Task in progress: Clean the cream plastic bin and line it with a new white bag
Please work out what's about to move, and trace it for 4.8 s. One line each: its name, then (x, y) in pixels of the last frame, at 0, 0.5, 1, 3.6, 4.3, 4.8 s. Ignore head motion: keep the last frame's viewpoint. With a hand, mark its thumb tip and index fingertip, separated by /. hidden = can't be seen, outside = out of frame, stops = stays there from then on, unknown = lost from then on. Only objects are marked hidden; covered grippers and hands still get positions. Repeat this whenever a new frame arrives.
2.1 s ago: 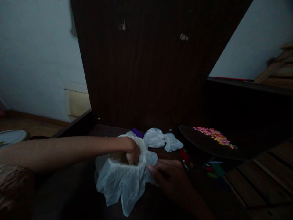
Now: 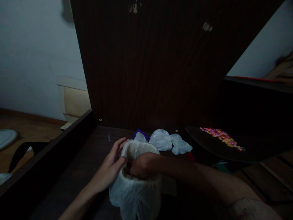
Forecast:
cream plastic bin: (139, 171) (139, 174) (139, 172) (139, 173) (139, 169) (139, 164)
white plastic liner bag: (137, 179) (138, 182) (139, 181) (137, 183) (138, 172) (136, 166)
left hand: (126, 157)/(127, 140) (127, 145)/(129, 139) (133, 141)/(134, 142) (146, 178)/(136, 182) (135, 195)/(135, 186) (135, 187)/(132, 183)

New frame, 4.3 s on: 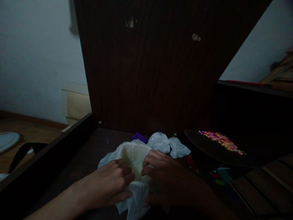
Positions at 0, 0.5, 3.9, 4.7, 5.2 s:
white plastic liner bag: (133, 173) (133, 168) (135, 176) (137, 180) (136, 179)
left hand: (129, 196)/(130, 187) (130, 189)/(127, 185) (132, 194)/(127, 180) (121, 178)/(125, 185) (122, 176)/(121, 182)
right hand: (145, 211)/(142, 179) (140, 193)/(146, 185) unknown

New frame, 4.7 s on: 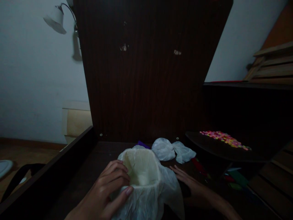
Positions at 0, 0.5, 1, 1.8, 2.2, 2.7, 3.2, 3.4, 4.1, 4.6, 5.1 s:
white plastic liner bag: (144, 185) (144, 185) (145, 178) (142, 185) stops
brown bin rim ring: hidden hidden (177, 173) (141, 167) (138, 169) (138, 166) (139, 166) (139, 166) (143, 166) (143, 166) (141, 163)
left hand: (128, 185)/(132, 192) (128, 184)/(128, 190) (129, 183)/(130, 190) (129, 183)/(128, 144) (135, 196)/(130, 149) (119, 195)/(121, 147) (120, 192)/(123, 146) (121, 190)/(124, 147) (129, 197)/(123, 147) (132, 198)/(122, 148) (129, 197)/(121, 148)
right hand: (179, 208)/(167, 175) (178, 210)/(166, 172) (182, 205)/(169, 171) (139, 197)/(129, 152) (138, 198)/(125, 155) (153, 192)/(136, 143) (153, 197)/(139, 141) (154, 199)/(139, 142) (161, 196)/(145, 139) (162, 188)/(146, 139) (162, 183)/(147, 138)

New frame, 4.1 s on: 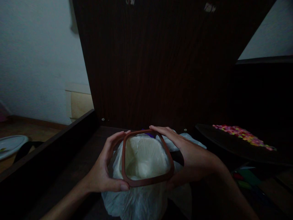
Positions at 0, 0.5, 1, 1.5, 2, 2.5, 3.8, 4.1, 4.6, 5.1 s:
white plastic liner bag: (144, 178) (144, 178) (144, 178) (144, 178) (144, 178) (144, 178) (144, 182) (144, 183) (144, 184) (141, 189)
brown bin rim ring: (147, 158) (147, 158) (145, 154) (142, 143) (144, 152) (142, 158) (142, 158) (142, 159) (141, 159) (141, 154)
left hand: (128, 191)/(124, 134) (131, 193)/(123, 135) (129, 191)/(122, 135) (120, 147)/(116, 136) (130, 170)/(123, 134) (131, 182)/(130, 136) (128, 180)/(130, 137) (124, 165)/(129, 138) (126, 167)/(130, 139) (122, 152)/(123, 134)
right hand: (167, 194)/(150, 127) (168, 185)/(152, 126) (169, 180)/(154, 125) (167, 147)/(160, 124) (166, 154)/(153, 130) (162, 172)/(149, 133) (160, 187)/(145, 137) (159, 187)/(145, 139) (160, 191)/(148, 138) (165, 199)/(158, 135)

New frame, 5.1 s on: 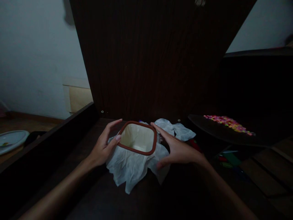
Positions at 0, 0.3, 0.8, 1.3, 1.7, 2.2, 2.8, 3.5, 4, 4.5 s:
cream plastic bin: (136, 150) (136, 145) (135, 146) (135, 146) (135, 146) (135, 146) (136, 143) (131, 141) (124, 139) (117, 128)
white plastic liner bag: (136, 159) (136, 155) (138, 155) (136, 153) (138, 152) (135, 155) (139, 149) (130, 145) (123, 141) (116, 129)
brown bin rim ring: (136, 137) (136, 133) (135, 133) (135, 133) (135, 133) (135, 133) (136, 132) (131, 132) (124, 130) (117, 118)
left hand: (120, 135)/(121, 121) (116, 121)/(114, 116) (133, 157)/(133, 148) (109, 150)/(114, 145) (104, 147)/(108, 144) (117, 157)/(111, 133) (126, 162)/(123, 135) (133, 153)/(112, 118) (121, 153)/(116, 119) (114, 134)/(111, 112)
right hand: (155, 169)/(152, 123) (151, 171)/(155, 125) (152, 153)/(154, 153) (161, 139)/(164, 139) (169, 133)/(170, 131) (149, 163)/(152, 141) (166, 135)/(164, 127) (143, 119)/(131, 122) (127, 114)/(125, 114) (131, 111)/(126, 117)

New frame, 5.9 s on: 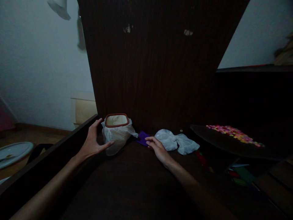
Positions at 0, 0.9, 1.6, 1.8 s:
left hand: (113, 140)/(102, 119) (129, 148)/(136, 139) (140, 175)/(145, 161) (139, 176)/(145, 160)
right hand: (147, 142)/(144, 140) (152, 160)/(148, 158) (146, 175)/(142, 159) (146, 175)/(143, 159)

